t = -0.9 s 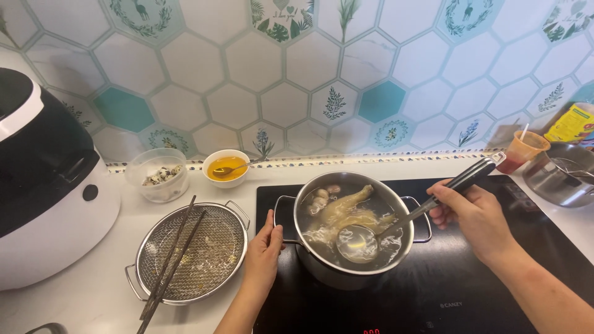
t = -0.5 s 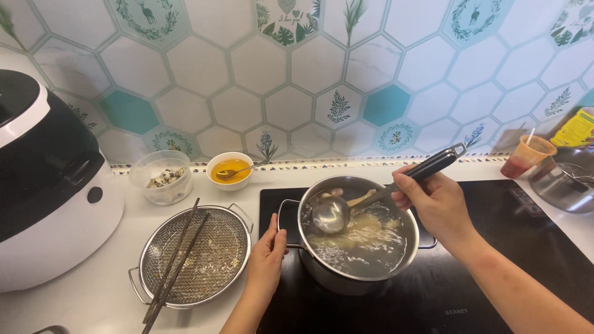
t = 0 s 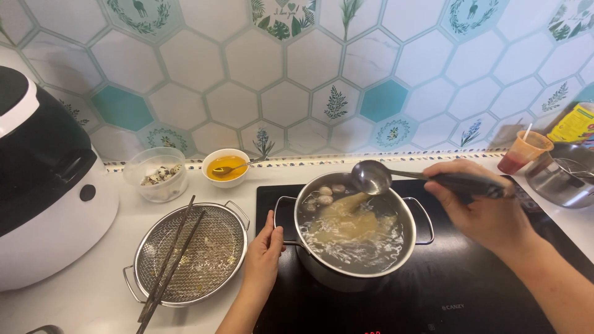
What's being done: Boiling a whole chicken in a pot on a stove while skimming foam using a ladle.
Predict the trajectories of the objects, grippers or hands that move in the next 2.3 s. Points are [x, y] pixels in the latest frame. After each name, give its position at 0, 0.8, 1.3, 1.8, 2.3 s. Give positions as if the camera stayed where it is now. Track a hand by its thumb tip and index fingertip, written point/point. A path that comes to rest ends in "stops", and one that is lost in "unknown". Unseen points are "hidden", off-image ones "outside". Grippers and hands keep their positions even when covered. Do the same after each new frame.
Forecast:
steel ladle with black handle: [427, 177] [402, 149] [390, 148] [379, 149] [370, 154]
right hand: [429, 186]/[430, 174] [406, 124]/[409, 135] [389, 126]/[393, 135] [377, 128]/[382, 136] [367, 136]/[372, 142]

